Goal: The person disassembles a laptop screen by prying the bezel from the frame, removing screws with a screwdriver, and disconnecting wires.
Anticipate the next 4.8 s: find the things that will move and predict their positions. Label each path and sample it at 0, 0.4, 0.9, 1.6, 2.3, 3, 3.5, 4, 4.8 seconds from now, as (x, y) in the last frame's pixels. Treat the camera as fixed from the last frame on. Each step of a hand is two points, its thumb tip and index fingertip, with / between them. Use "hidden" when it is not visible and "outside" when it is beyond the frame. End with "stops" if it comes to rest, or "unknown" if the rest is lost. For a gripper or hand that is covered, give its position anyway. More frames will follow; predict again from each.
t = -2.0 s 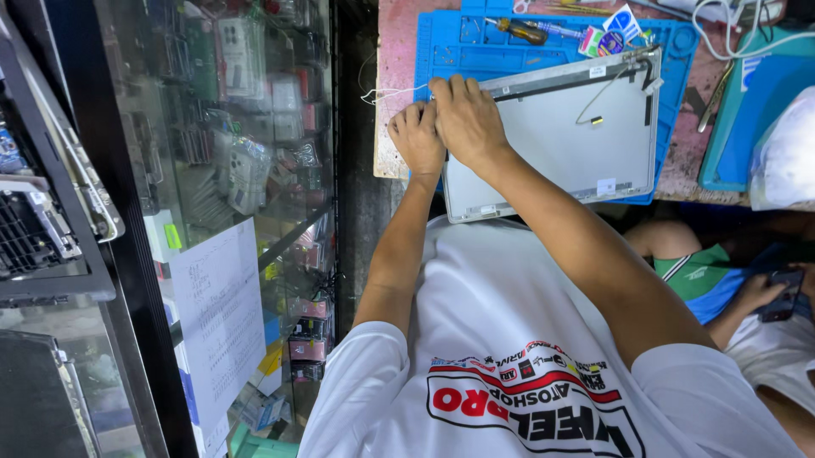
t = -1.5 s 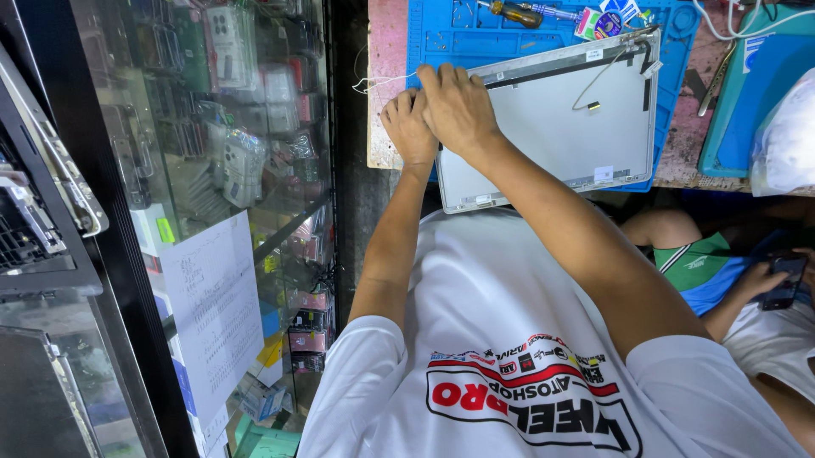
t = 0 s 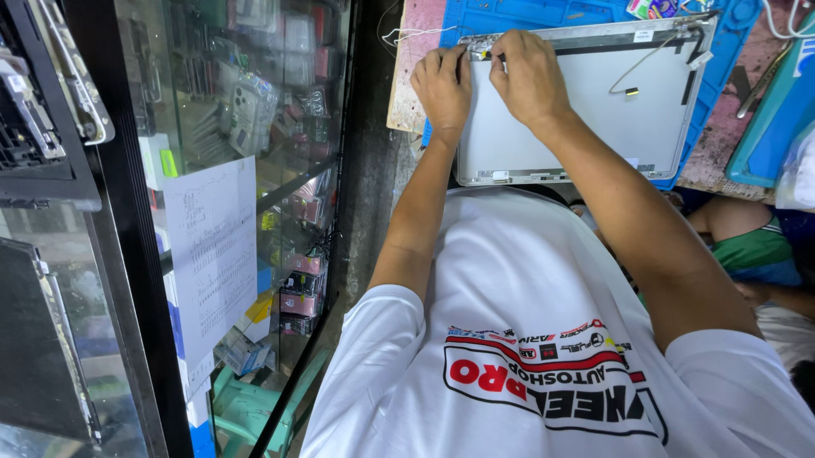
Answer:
silver laptop screen back cover: (579, 104) (573, 105) (568, 115) (566, 115) (557, 116) (551, 118) (546, 113) (575, 115) (576, 102)
small black and yellow screwdriver: (486, 55) (487, 57) (495, 62) (504, 68) (505, 72) hidden hidden hidden hidden
left hand: (466, 57)/(462, 45) (468, 58)/(462, 48) (474, 61)/(467, 38) (476, 68)/(469, 46) (474, 72)/(468, 50) (472, 76)/(467, 53) (470, 76)/(456, 60) (477, 76)/(475, 66) (466, 66)/(459, 53)
right hand: (496, 62)/(501, 52) (498, 58)/(500, 49) (500, 77)/(508, 68) (515, 69)/(527, 68) (534, 74)/(539, 68) (502, 67)/(531, 68) (518, 64)/(506, 49) (486, 67)/(488, 54) (497, 47)/(497, 43)

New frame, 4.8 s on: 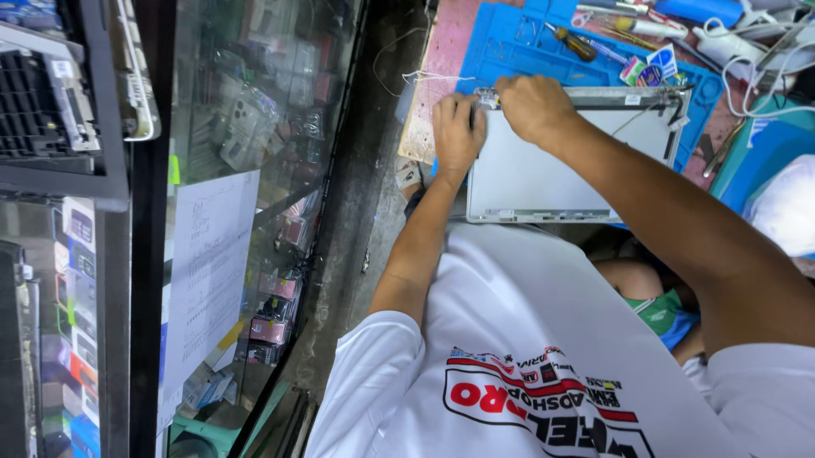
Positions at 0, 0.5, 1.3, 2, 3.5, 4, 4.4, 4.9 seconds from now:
right hand: (510, 98)/(509, 95) (502, 109)/(507, 99) (511, 110)/(520, 109) (512, 107)/(514, 96) (517, 110)/(531, 109) (511, 105)/(509, 98) (496, 93)/(504, 86) (498, 100)/(504, 89)

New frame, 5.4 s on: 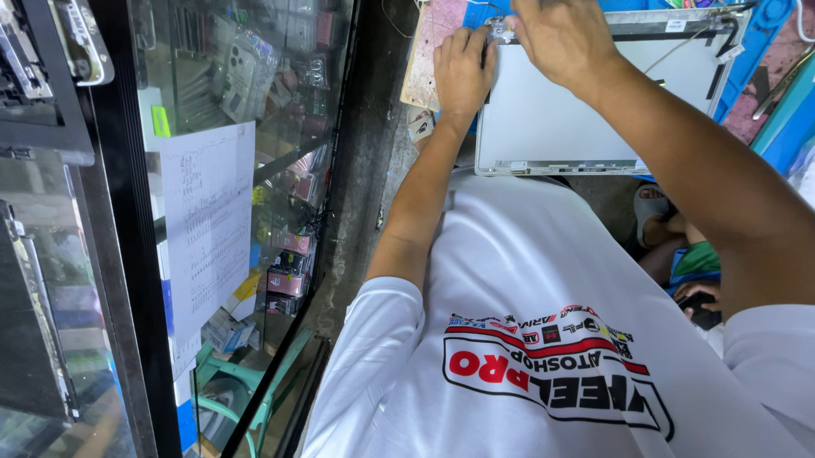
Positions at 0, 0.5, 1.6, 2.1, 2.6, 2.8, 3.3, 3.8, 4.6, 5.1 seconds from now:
small black and yellow screwdriver: (551, 30) (590, 39) (649, 41) (684, 69) stops
metal hinge with long thin bracket: (502, 32) (502, 32) (502, 32) (500, 58) stops
left hand: (494, 43)/(488, 27) (481, 43)/(482, 38) (495, 34)/(502, 36) stops
right hand: (520, 26)/(520, 9) (562, 32)/(567, 16) (568, 50)/(571, 39) (518, 38)/(521, 34) (538, 23)/(530, 21) (534, 24)/(525, 27) (533, 29)/(522, 24) (558, 34)/(547, 22) (544, 15)/(534, 26) (511, 74)/(504, 69)

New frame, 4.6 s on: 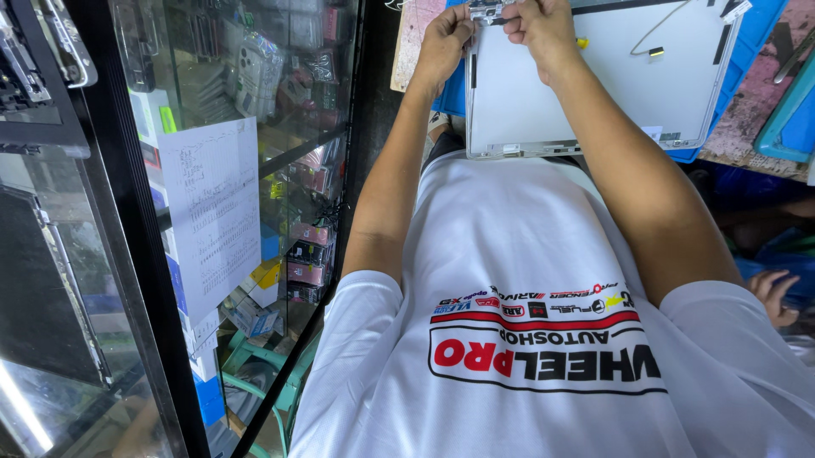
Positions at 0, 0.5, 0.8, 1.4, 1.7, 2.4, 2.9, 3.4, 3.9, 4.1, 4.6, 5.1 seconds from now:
silver laptop screen back cover: (599, 76) (600, 75) (601, 74) (597, 72) (607, 66) (603, 41) (603, 3) (610, 9) (609, 10) (608, 12) (612, 19) (604, 29)
small black and yellow screwdriver: (581, 43) (581, 43) (581, 43) (581, 43) (581, 43) (527, 60) (498, 68) (458, 107) (457, 111) (470, 101) (461, 104) (453, 106)
left hand: (471, 24)/(480, 16) (470, 32)/(483, 15) (475, 27)/(482, 19) (469, 10)/(472, 27) (469, 22)/(469, 35) (449, 125)/(450, 123) (470, 78)/(477, 73) (486, 89)/(489, 84) (487, 87)/(492, 81) (492, 87)/(495, 82) (496, 88)/(498, 80) (489, 93)/(481, 79)
right hand: outside/(512, 8) (493, 58)/(487, 54) (504, 24)/(513, 12) (517, 38)/(520, 26) (631, 63)/(640, 34) (588, 31)/(593, 27) (545, 44)/(550, 42) (507, 90)/(515, 84) (512, 95)/(523, 91) (515, 80)/(537, 91) (518, 72)/(515, 69) (515, 81)/(517, 71)

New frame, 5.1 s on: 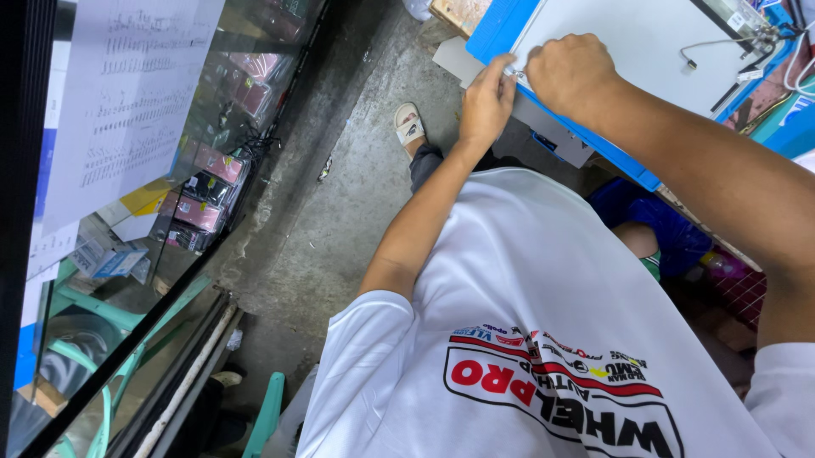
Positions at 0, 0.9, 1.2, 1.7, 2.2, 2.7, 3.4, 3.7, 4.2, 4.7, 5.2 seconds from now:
silver laptop screen back cover: (643, 66) (646, 79) (650, 71) (662, 67) (667, 95) (702, 95) (758, 95) stops
small black and yellow screwdriver: (522, 74) (569, 93) (587, 101) (721, 71) (801, 79) (813, 91) outside stops
metal hinge with long thin bracket: hidden hidden hidden outside outside outside outside (681, 8) (694, 33) (758, 2) (702, 28)
left hand: (511, 79)/(511, 60) (512, 95)/(511, 92) (503, 92)/(508, 86) outside outside outside outside outside outside outside outside
right hand: (550, 78)/(555, 69) (544, 110)/(548, 99) (555, 108)/(572, 97) (628, 88)/(640, 75) (643, 105)/(658, 94) (643, 107)/(660, 94) (674, 52)/(672, 35) (690, 23)/(641, 23) (705, 25)/(678, 13) (756, 7)/outside (709, 30)/outside

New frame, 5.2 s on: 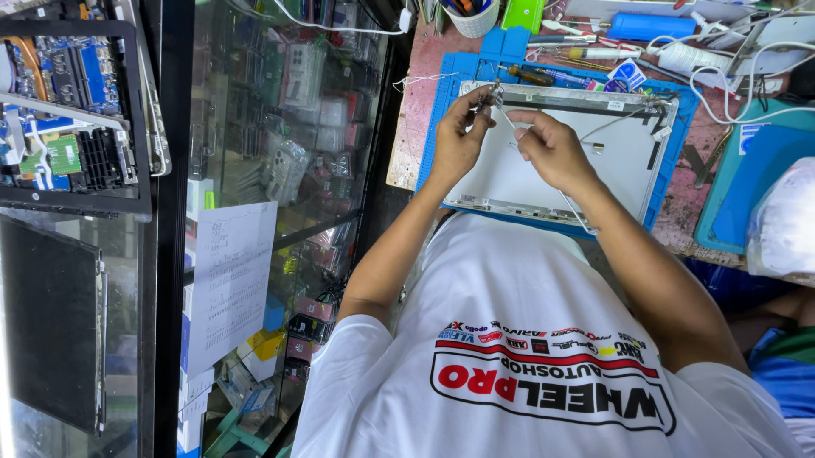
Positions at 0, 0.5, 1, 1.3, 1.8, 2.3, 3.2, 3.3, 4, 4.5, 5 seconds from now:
metal hinge with long thin bracket: (516, 132) (515, 156) (534, 153) (541, 148) (548, 153) (517, 128) (504, 128) (504, 130) (508, 118) (500, 126) (506, 139)
left hand: (489, 112)/(489, 87) (500, 121)/(501, 109) (497, 119)/(491, 101) (509, 140)/(504, 129) (512, 143)/(507, 133) (479, 129)/(474, 118) (459, 115)/(459, 106) (459, 117)/(462, 106) (464, 103)/(484, 95) (452, 130)/(463, 117) (458, 137)/(462, 126)
right hand: (516, 134)/(507, 117) (505, 158)/(508, 136) (527, 155)/(531, 138) (538, 155)/(535, 143) (548, 156)/(542, 152) (524, 350)/(524, 338) (578, 278)/(573, 266) (578, 273)/(574, 261) (555, 219)/(550, 194) (565, 288)/(561, 266) (588, 258)/(591, 238)

